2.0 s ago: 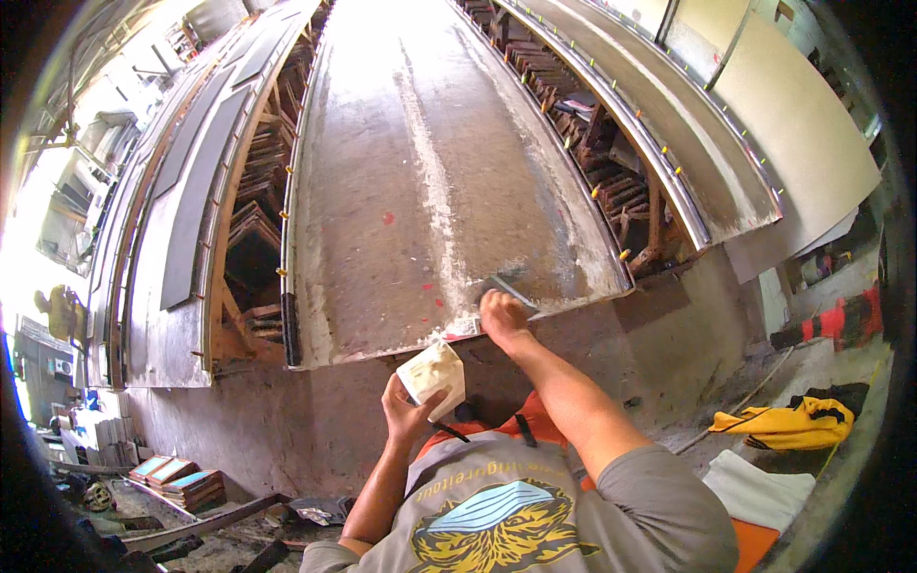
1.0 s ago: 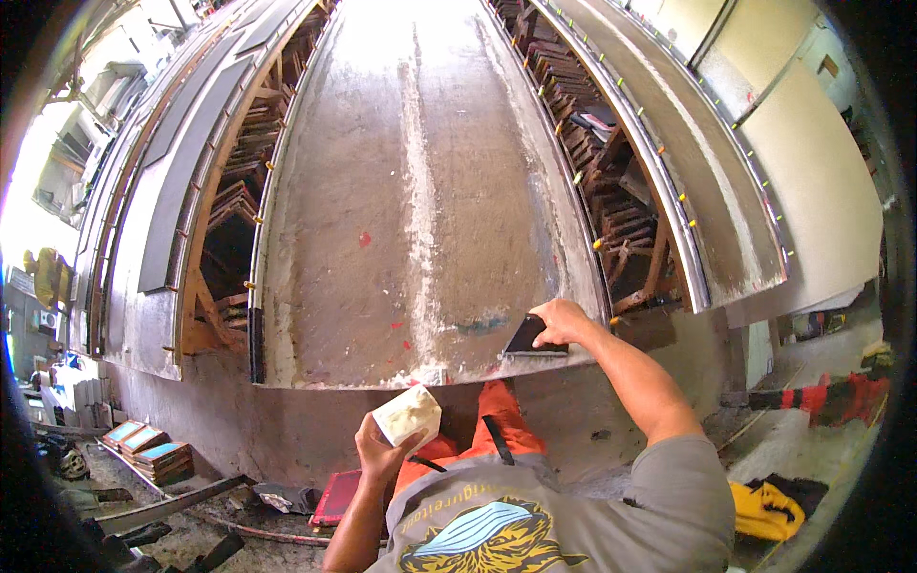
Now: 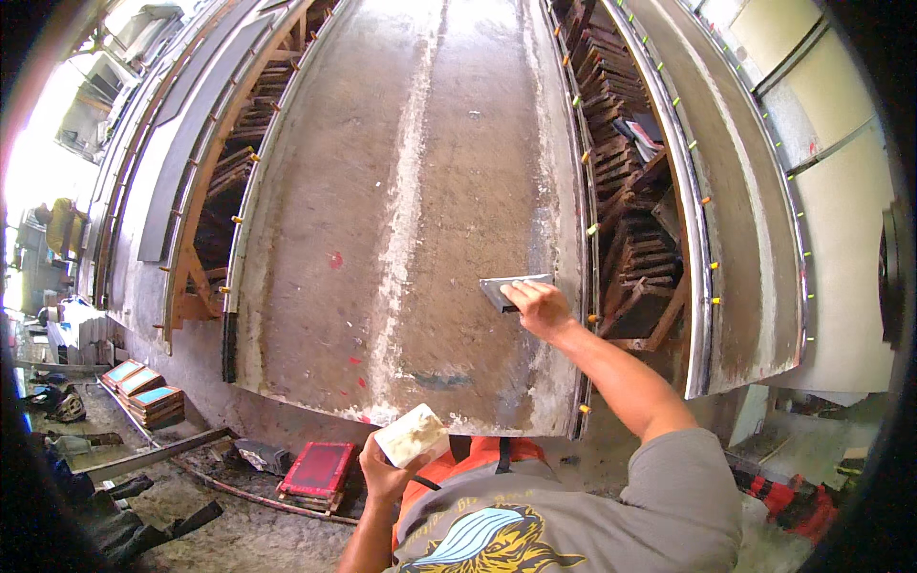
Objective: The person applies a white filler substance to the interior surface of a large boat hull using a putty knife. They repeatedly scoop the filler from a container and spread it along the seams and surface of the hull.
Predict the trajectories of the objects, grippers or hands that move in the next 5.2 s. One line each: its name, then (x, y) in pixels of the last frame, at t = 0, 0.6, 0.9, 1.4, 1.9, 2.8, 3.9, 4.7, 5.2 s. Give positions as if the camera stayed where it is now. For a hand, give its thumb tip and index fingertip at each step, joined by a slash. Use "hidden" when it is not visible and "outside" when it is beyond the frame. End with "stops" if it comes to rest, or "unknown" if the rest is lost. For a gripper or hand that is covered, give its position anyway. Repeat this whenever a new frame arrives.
white plastic jug: (413, 437) (403, 434) (377, 457) (344, 487) (330, 494) (331, 483) (397, 475) (386, 507) (384, 509)
flat black scraper: (513, 291) (513, 367) (518, 311) (499, 363) (491, 370) (506, 359) (513, 326) (513, 361) (445, 340)
left hand: (429, 452)/(401, 431) (414, 455)/(388, 423) (388, 475)/(367, 443) (353, 503)/(336, 476) (340, 510)/(321, 482) (343, 497)/(322, 471) (412, 489)/(383, 468) (403, 521)/(374, 496) (399, 523)/(372, 501)
right hand: (519, 288)/(507, 275) (521, 372)/(509, 357) (519, 331)/(509, 311) (478, 361)/(485, 352) (469, 364)/(475, 361) (510, 356)/(525, 349) (517, 339)/(507, 318) (520, 378)/(518, 355) (450, 357)/(455, 352)

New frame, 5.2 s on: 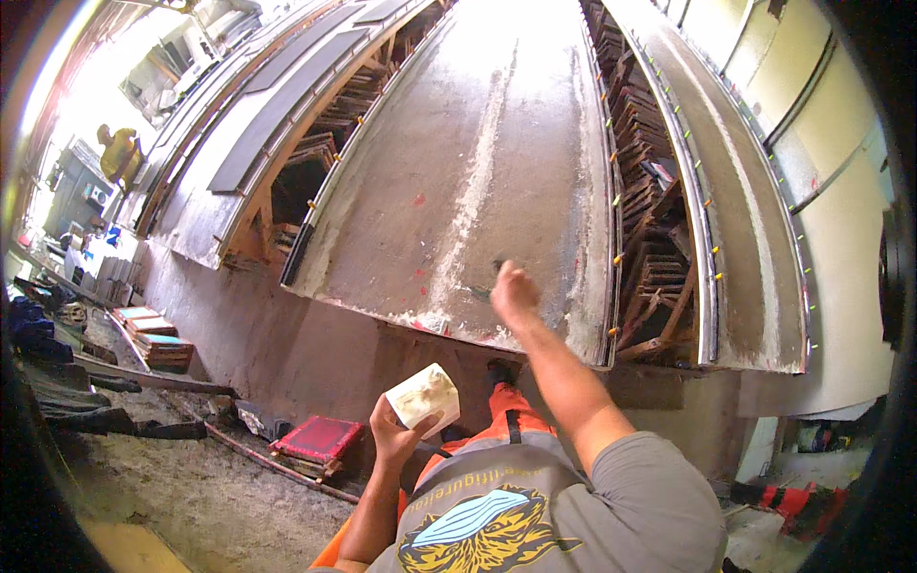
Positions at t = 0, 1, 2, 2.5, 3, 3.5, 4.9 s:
white plastic jug: (424, 398) (475, 367) (644, 287) (619, 213) (580, 187) (581, 125) (578, 48)
flat black scraper: (500, 268) (562, 272) (664, 239) (636, 189) (578, 160) (577, 116) (576, 52)
left hand: (436, 415)/(412, 391) (492, 377)/(462, 357) (656, 292)/(629, 271) (631, 222)/(605, 202) (592, 190)/(566, 181) (593, 127)/(568, 123) (585, 50)/(570, 47)
right hand: (502, 284)/(506, 281) (568, 275)/(579, 268) (671, 243)/(671, 238) (642, 193)/(642, 188) (585, 158)/(582, 154) (583, 115)/(581, 114) (580, 51)/(578, 53)

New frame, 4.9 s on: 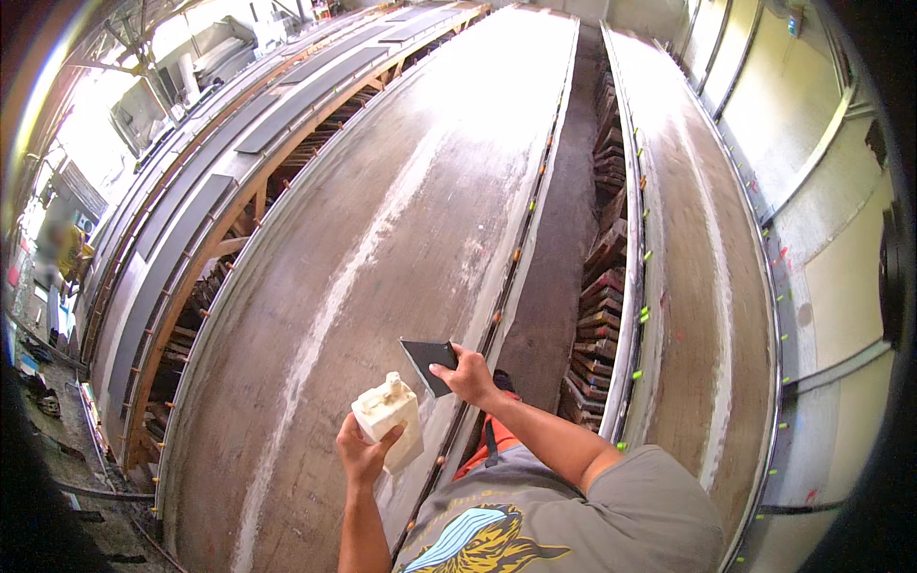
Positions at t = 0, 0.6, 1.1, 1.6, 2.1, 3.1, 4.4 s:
white plastic jug: (388, 417) (445, 273) (471, 209) (497, 154) (517, 122) (527, 94) (543, 41)
flat black scraper: (428, 364) (475, 251) (488, 195) (510, 148) (523, 122) (537, 102) (554, 64)
left hand: (402, 427)/(378, 405) (458, 283)/(434, 270) (482, 215)/(460, 206) (508, 159)/(490, 154) (526, 126)/(510, 120) (535, 93)/(521, 95) (549, 43)/(536, 41)
right hand: (434, 366)/(440, 354) (479, 252)/(482, 244) (493, 194)/(494, 190) (516, 147)/(516, 145) (526, 121)/(525, 120) (536, 99)/(537, 100) (555, 62)/(555, 63)

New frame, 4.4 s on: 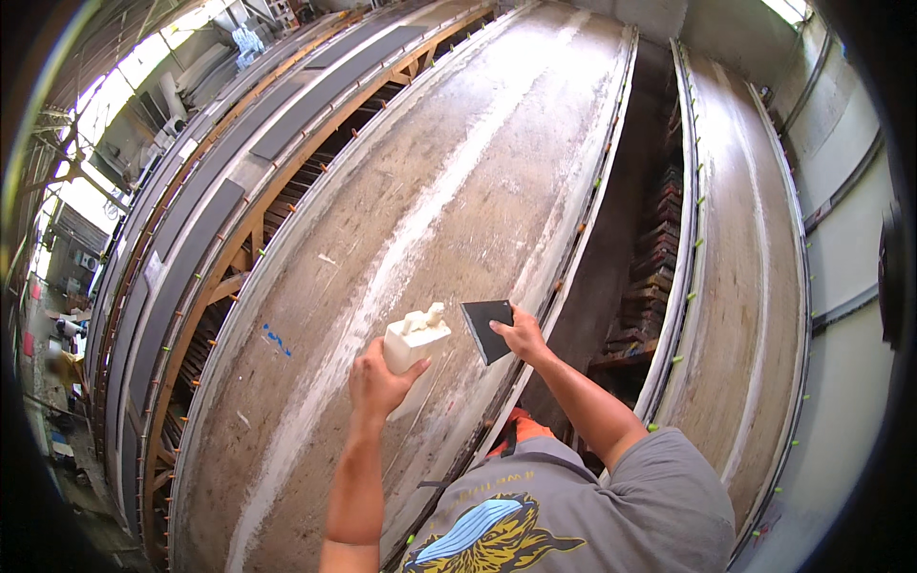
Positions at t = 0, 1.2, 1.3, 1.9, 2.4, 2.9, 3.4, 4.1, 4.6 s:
white plastic jug: (415, 341) (526, 130) (529, 129) (531, 127) (516, 146) (515, 173) (521, 169) (527, 188) (534, 195)
flat black scraper: (487, 328) (550, 210) (551, 209) (554, 203) (548, 167) (563, 127) (528, 178) (542, 171) (528, 165)
left hand: (428, 364)/(393, 346) (522, 138)/(508, 126) (524, 137)/(509, 126) (532, 137)/(513, 126) (528, 155)/(499, 150) (526, 171)/(501, 174) (531, 169)/(508, 169) (538, 187)/(514, 189) (544, 193)/(520, 198)
right hand: (492, 324)/(497, 313) (556, 207)/(557, 206) unknown

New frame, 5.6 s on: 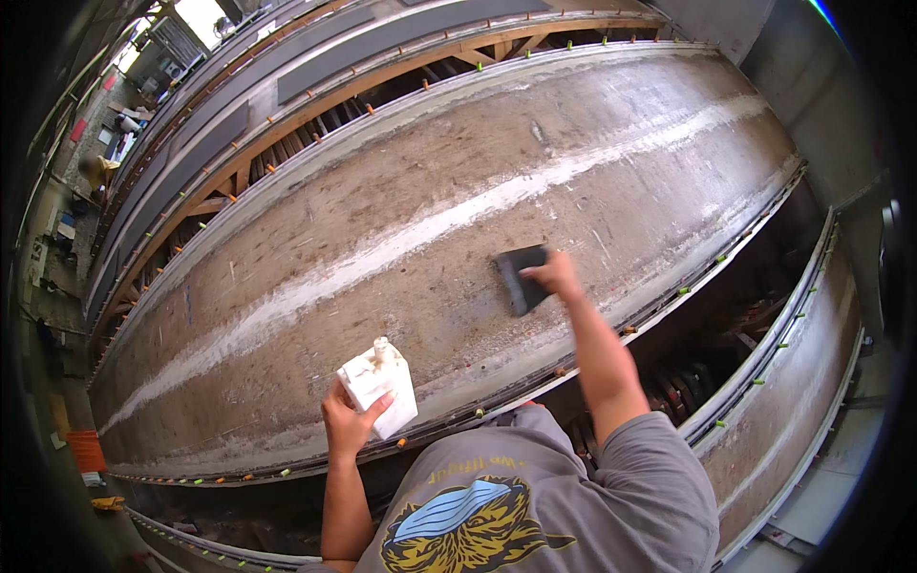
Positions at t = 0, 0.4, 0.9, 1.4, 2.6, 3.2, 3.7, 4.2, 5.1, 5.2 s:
white plastic jug: (378, 387) (391, 376) (399, 367) (381, 380) (387, 369) (393, 368) (369, 383) (352, 393) (322, 403) (317, 405)
flat black scraper: (523, 278) (601, 250) (621, 232) (589, 250) (575, 269) (544, 284) (445, 320) (486, 269) (431, 328) (441, 314)
left hand: (390, 395)/(369, 371) (396, 387)/(376, 364) (407, 378)/(388, 352) (390, 390)/(370, 365) (396, 380)/(377, 353) (402, 379)/(384, 351) (380, 392)/(361, 369) (362, 402)/(342, 381) (329, 409)/(312, 389) (325, 410)/(308, 390)
right hand: (524, 275)/(537, 266) (593, 266)/(594, 260) (611, 247)/(611, 243) (565, 251)/(569, 244) (582, 271)/(581, 268) (556, 295)/(556, 292) (456, 334)/(458, 320) (488, 269)/(492, 257) (454, 338)/(443, 316) (459, 332)/(448, 310)

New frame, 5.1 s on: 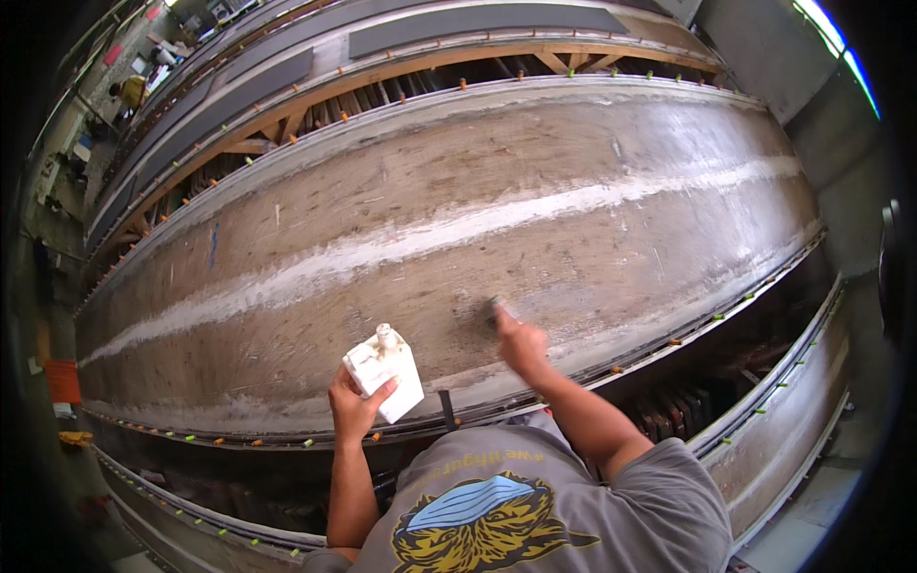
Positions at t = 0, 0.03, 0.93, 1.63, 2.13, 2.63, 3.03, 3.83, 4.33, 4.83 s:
white plastic jug: (384, 372) (378, 374) (322, 384) (283, 388) (231, 402) (189, 405) (154, 375) (152, 370) (149, 376) (143, 384)
flat black scraper: (496, 311) (508, 299) (449, 348) (424, 355) (352, 370) (303, 379) (213, 278) (204, 250) (219, 235) (189, 259)
left hand: (393, 380)/(374, 356) (389, 381)/(369, 356) (328, 394)/(315, 376) (290, 398)/(278, 380) (234, 412)/(226, 396) (191, 410)/(187, 397) (156, 386)/(154, 374) (151, 378)/(153, 369) (148, 384)/(150, 374) (143, 392)/(144, 384)
right hand: (517, 324)/(510, 301) (523, 320)/(516, 296) (447, 364)/(449, 362) (432, 375)/(433, 372) (362, 385)/(366, 383) (308, 392)/(314, 385) (208, 279)/(216, 269) (200, 256)/(202, 254) (216, 228)/(225, 226) (185, 263)/(187, 260)

